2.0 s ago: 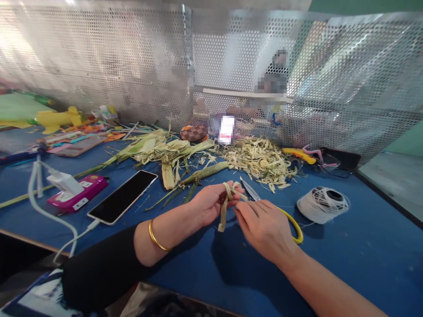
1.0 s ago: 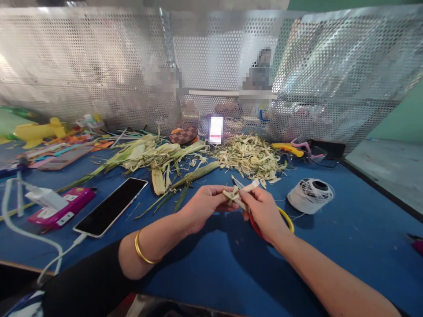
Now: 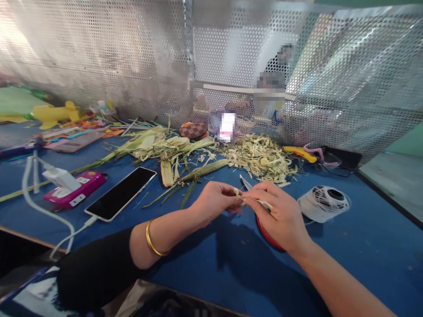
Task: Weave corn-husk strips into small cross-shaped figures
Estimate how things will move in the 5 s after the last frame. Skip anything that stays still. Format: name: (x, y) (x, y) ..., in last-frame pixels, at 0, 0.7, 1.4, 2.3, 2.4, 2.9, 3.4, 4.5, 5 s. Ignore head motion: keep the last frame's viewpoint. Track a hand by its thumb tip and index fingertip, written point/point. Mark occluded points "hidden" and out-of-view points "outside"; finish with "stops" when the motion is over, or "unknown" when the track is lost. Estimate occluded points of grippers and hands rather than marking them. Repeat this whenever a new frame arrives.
woven corn-husk strip figure: (239, 194) (243, 198) (243, 194) (244, 199) (245, 199) (246, 201) (255, 216) (246, 204) (239, 194)
left hand: (247, 201)/(246, 200) (253, 211)/(248, 204) (248, 196)/(245, 197) (245, 203)/(245, 206) (245, 204)/(245, 206) (246, 210)/(247, 215) (258, 219)/(258, 229) (251, 210)/(245, 214) (245, 203)/(241, 206)
right hand: (249, 199)/(242, 200) (247, 195)/(250, 205) (259, 196)/(250, 194) (250, 200)/(256, 211) (250, 201)/(257, 212) (248, 201)/(243, 204) (262, 183)/(263, 194) (253, 198)/(258, 209) (235, 214)/(230, 215)

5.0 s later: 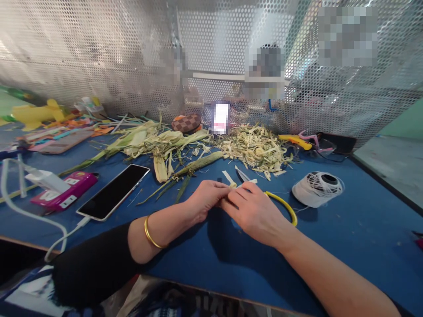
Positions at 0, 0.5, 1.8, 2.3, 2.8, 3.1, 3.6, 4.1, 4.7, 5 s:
woven corn-husk strip figure: (233, 186) (235, 185) (233, 183) (240, 192) (240, 201) (243, 206) (240, 200) (243, 205) (237, 190) (231, 181)
left hand: (240, 194)/(236, 197) (244, 187)/(238, 191) (239, 182)/(235, 189) (245, 193)/(243, 201) (251, 204)/(239, 214) (253, 210)/(241, 218) (248, 198)/(242, 207) (252, 211)/(242, 217) (241, 188)/(240, 197) (237, 184)/(236, 185)
right hand: (229, 205)/(225, 206) (233, 202)/(228, 207) (242, 179)/(247, 195) (248, 179)/(251, 187) (239, 190)/(239, 195) (241, 188)/(241, 193) (248, 193)/(251, 199) (240, 190)/(240, 196) (254, 181)/(248, 178) (228, 206)/(223, 197)

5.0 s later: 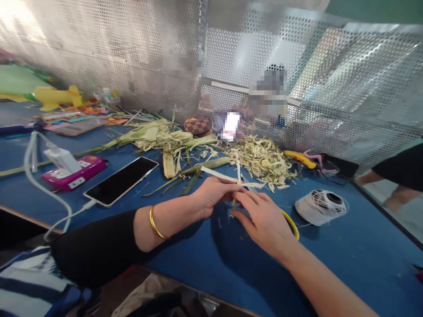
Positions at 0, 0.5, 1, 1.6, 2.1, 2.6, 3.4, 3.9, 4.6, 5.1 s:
woven corn-husk strip figure: (239, 185) (240, 186) (242, 184) (241, 187) (244, 184) (246, 188) (250, 193) (250, 202) (243, 193) (243, 196)
left hand: (244, 189)/(244, 189) (243, 192)/(243, 185) (242, 188)/(242, 184) (244, 190)/(244, 189) (247, 189)/(249, 184) (250, 187)/(251, 181) (250, 197)/(254, 191) (254, 206)/(255, 202) (252, 194)/(248, 193) (254, 197)/(246, 201)
right hand: (234, 209)/(229, 200) (237, 208)/(233, 208) (252, 193)/(250, 186) (246, 198)/(247, 208) (248, 194)/(252, 210) (254, 194)/(255, 207) (260, 193)/(252, 199) (261, 196)/(252, 201) (253, 199)/(254, 206) (257, 195)/(264, 205)

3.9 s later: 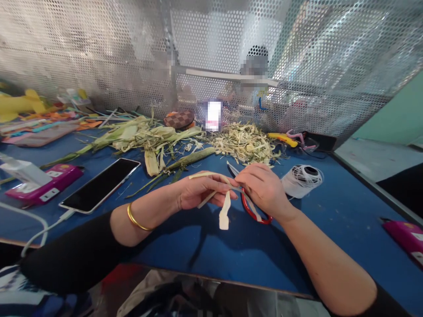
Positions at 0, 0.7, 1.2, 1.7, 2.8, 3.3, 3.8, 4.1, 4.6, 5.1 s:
woven corn-husk strip figure: (231, 188) (226, 180) (225, 182) (220, 175) (226, 180) (233, 184) (233, 181) (227, 183) (227, 190) (221, 180)
left hand: (235, 190)/(236, 187) (233, 179)/(231, 180) (235, 182)/(229, 187) (224, 171)/(226, 178) (234, 179)/(231, 183) (238, 186)/(234, 190) (235, 182)/(233, 188) (230, 181)/(229, 187) (241, 194)/(233, 203) (226, 181)/(228, 186)
right hand: (241, 180)/(234, 186) (236, 184)/(238, 191) (238, 180)/(245, 188) (230, 178)/(233, 189) (242, 174)/(240, 184) (233, 181)/(229, 188) (232, 181)/(227, 181) (239, 178)/(235, 181) (225, 189)/(224, 186) (231, 187)/(229, 190)

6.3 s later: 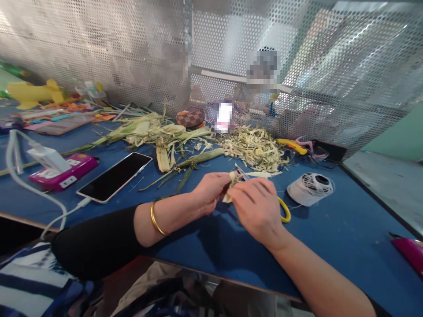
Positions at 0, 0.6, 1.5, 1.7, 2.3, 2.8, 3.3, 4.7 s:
woven corn-husk strip figure: (233, 178) (241, 178) (237, 181) (243, 183) (243, 183) (242, 187) (243, 185) (240, 181)
left hand: (244, 176)/(243, 181) (245, 182)/(246, 180) (241, 184)/(240, 183) (243, 189)/(247, 192) (245, 191)/(247, 187) (245, 189)/(246, 189) (247, 189)/(248, 188) (242, 184)/(241, 184)
right hand: (234, 193)/(227, 194) (245, 180)/(246, 184) (243, 185)/(238, 188) (247, 179)/(252, 188) (243, 181)/(250, 191) (245, 182)/(237, 178) (244, 180)/(240, 178) (248, 179)/(250, 194)

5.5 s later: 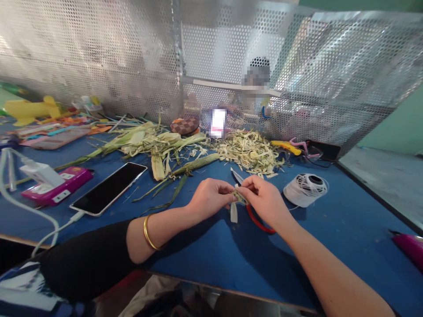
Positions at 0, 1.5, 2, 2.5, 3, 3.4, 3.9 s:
woven corn-husk strip figure: (237, 195) (235, 195) (234, 193) (227, 184) (228, 183) (227, 181) (230, 185)
left hand: (236, 198)/(238, 199) (244, 200)/(238, 206) (243, 197)/(235, 203) (238, 186)/(229, 193) (236, 181)/(230, 184) (236, 180)/(228, 187) (242, 188)/(229, 193)
right hand: (238, 188)/(241, 193) (238, 181)/(244, 193) (247, 178)/(246, 183) (227, 199)/(221, 198) (229, 203)/(218, 198) (231, 188)/(238, 203) (239, 179)/(238, 194)

